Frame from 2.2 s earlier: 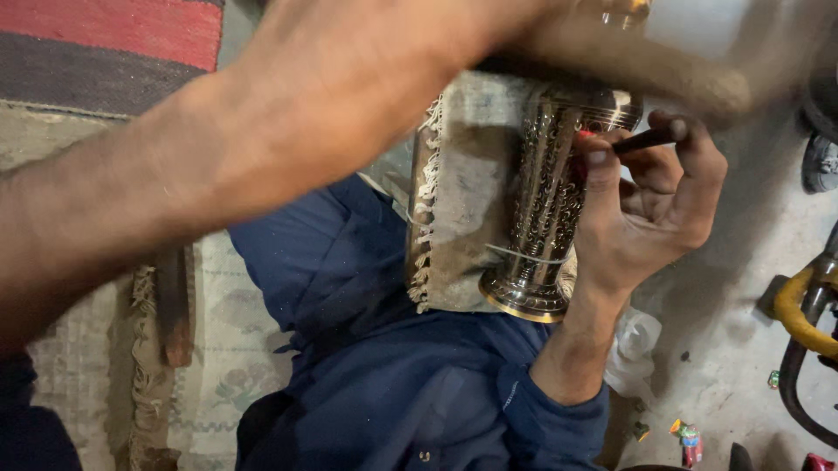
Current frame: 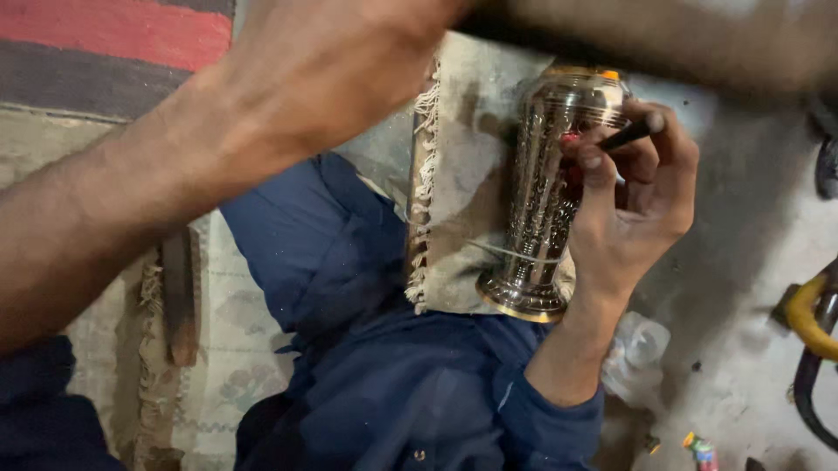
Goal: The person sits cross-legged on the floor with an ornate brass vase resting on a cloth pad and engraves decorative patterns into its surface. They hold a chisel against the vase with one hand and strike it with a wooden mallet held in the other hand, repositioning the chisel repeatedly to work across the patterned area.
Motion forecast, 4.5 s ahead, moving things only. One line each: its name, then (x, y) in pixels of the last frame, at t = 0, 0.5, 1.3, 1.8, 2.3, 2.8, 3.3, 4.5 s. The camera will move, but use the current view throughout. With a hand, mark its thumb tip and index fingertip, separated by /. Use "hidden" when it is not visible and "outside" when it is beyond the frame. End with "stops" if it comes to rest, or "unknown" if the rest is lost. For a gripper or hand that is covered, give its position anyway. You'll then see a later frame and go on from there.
wooden mallet stick: (563, 24) (485, 18) (393, 126) (372, 192) (372, 192) (412, 164) (512, 148) (549, 104)
metal chisel with red tip: (615, 139) (634, 138) (726, 150) (717, 164) (649, 118) (642, 127) (639, 124) (634, 128)
engraved brass vase: (557, 157) (557, 157) (557, 157) (575, 140) (576, 149) stops
left hand: (421, 16)/(458, 9) (458, 47)/(450, 18) (365, 189)/(378, 116) (504, 316)/(560, 298) (489, 305)/(515, 249) (411, 230)/(392, 176) (459, 205)/(515, 122) (462, 146)/(552, 94)
right hand: (595, 137)/(639, 114) (610, 140)/(662, 125) (716, 156)/(752, 134) (701, 165)/(732, 136) (638, 135)/(657, 94) (622, 146)/(647, 100) (618, 145)/(645, 101) (614, 146)/(638, 107)

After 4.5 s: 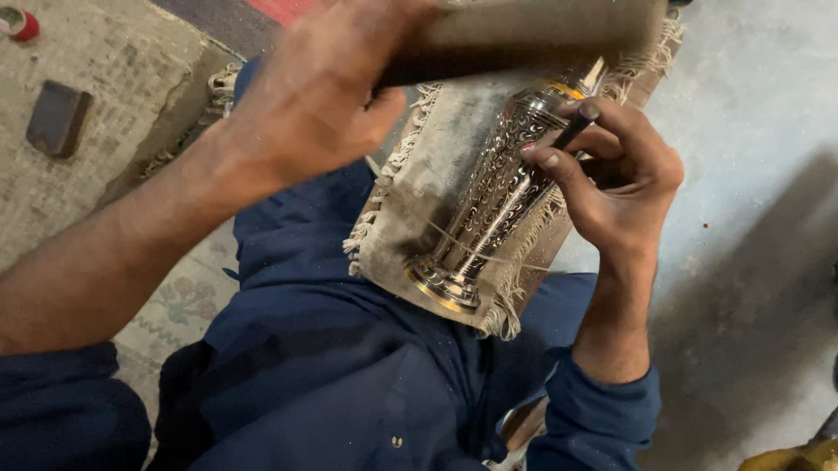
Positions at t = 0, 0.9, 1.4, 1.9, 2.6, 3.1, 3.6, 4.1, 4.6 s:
wooden mallet stick: (458, 42) (438, 25) (442, 50) (409, 8) (343, 18) (407, 38) outside outside outside
metal chisel with red tip: (564, 136) (568, 140) (571, 139) (574, 125) (664, 114) (599, 106) (587, 103) (609, 91) (611, 88)
left hand: (390, 67)/(446, 14) (405, 65)/outside (395, 39)/outside (397, 64)/outside (388, 99)/outside (418, 117)/(425, 42) (429, 35)/outside (415, 50)/outside (408, 10)/outside
right hand: (545, 150)/(569, 115) (553, 152)/(570, 116) (558, 152)/(571, 112) (554, 139)/(578, 104) (643, 114)/(699, 71) (588, 117)/(614, 75) (577, 120)/(592, 72) (586, 107)/(626, 62) (588, 102)/(632, 62)

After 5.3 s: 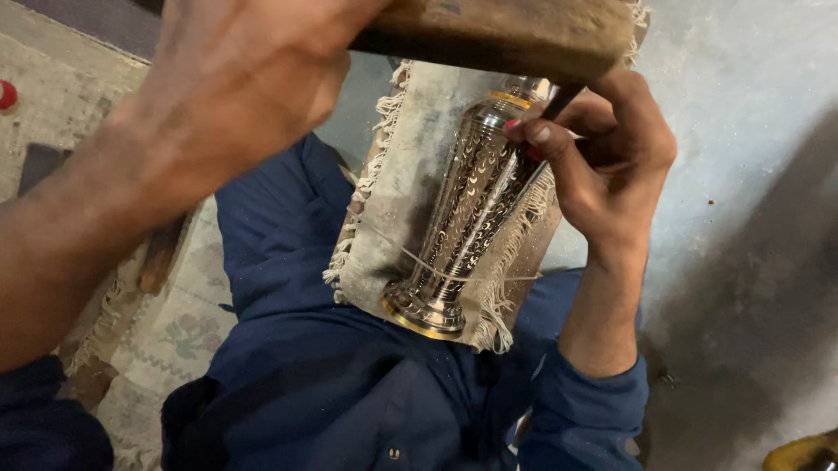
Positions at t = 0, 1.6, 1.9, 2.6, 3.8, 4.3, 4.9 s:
wooden mallet stick: (419, 24) (370, 65) (400, 12) (419, 3) hidden (491, 2) (385, 28)
metal chisel with red tip: (553, 109) (580, 125) (579, 128) (583, 121) (583, 123) (584, 127) (618, 122)
left hand: (325, 37)/(367, 1) (410, 145)/(411, 53) (396, 65)/outside (370, 45)/outside unknown
right hand: (537, 119)/(563, 81) (560, 138)/(599, 94) (555, 137)/(595, 105) (565, 130)/(614, 91) (565, 128)/(610, 91) (566, 131)/(603, 98) (607, 129)/(638, 94)

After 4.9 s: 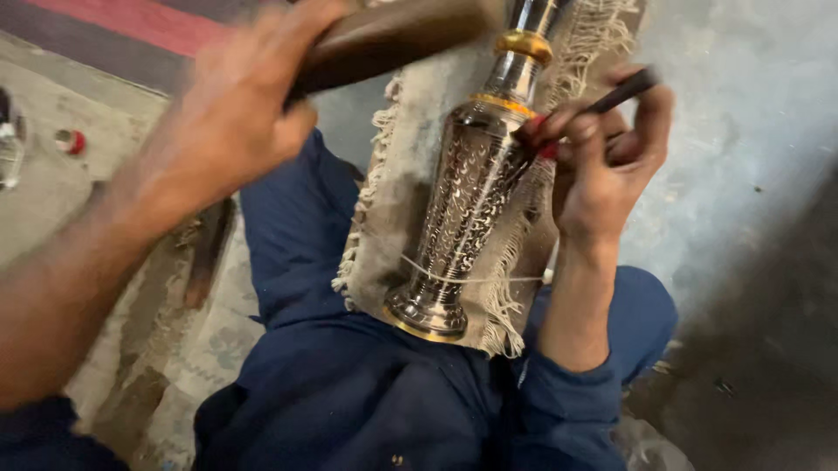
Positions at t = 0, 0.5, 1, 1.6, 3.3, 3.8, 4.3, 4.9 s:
wooden mallet stick: (360, 46) (331, 173) (302, 170) (332, 165) outside (326, 2) outside (363, 18)
metal chisel with red tip: (596, 109) (608, 208) (591, 236) (479, 108) (490, 110) (493, 116) (491, 114) (500, 142)
left hand: (302, 108)/(329, 31) (367, 218)/(376, 188) (417, 348)/(420, 350) (311, 191)/(322, 154) (294, 30)/outside (286, 12)/outside (300, 24)/outside (314, 27)/(338, 6)
right hand: (583, 117)/(617, 78) (591, 209)/(635, 184) (570, 235)/(613, 215) (466, 124)/(483, 80) (479, 117)/(501, 80) (482, 127)/(505, 88) (476, 123)/(496, 91) (489, 149)/(513, 117)

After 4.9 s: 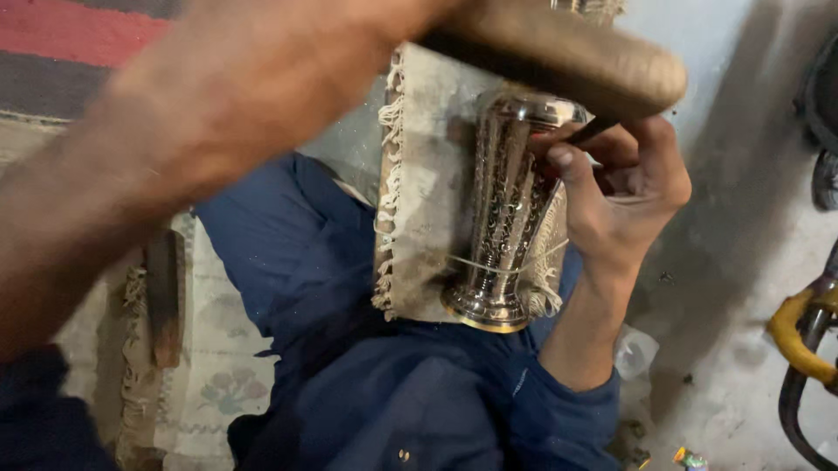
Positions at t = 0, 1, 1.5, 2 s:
wooden mallet stick: (471, 29) (498, 30) (427, 26) outside
metal chisel with red tip: (583, 135) (588, 128) stops
left hand: (377, 35)/(415, 10) (395, 49)/(398, 29) (419, 44)/(398, 24) (419, 37)/(433, 9)
right hand: (567, 142)/(599, 110) (571, 127)/(620, 99) (573, 131)/(611, 101) (577, 128)/(611, 98)

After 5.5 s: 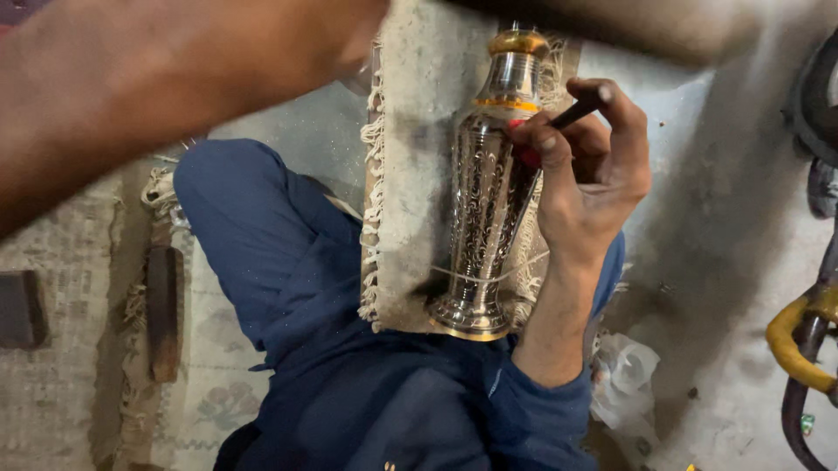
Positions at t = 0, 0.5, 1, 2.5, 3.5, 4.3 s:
wooden mallet stick: (537, 10) (459, 6) (389, 2) (404, 31) (403, 67) (402, 43)
metal chisel with red tip: (563, 119) (578, 116) (625, 114) (549, 113) (546, 121) (546, 120)
left hand: (357, 41)/(370, 16) (384, 25)/(360, 9) (309, 33)/outside (347, 79)/outside (338, 80)/(392, 18) (349, 53)/outside
right hand: (543, 122)/(582, 92) (557, 118)/(598, 96) (615, 119)/(645, 87) (535, 130)/(565, 83) (535, 136)/(552, 98) (538, 129)/(554, 95)

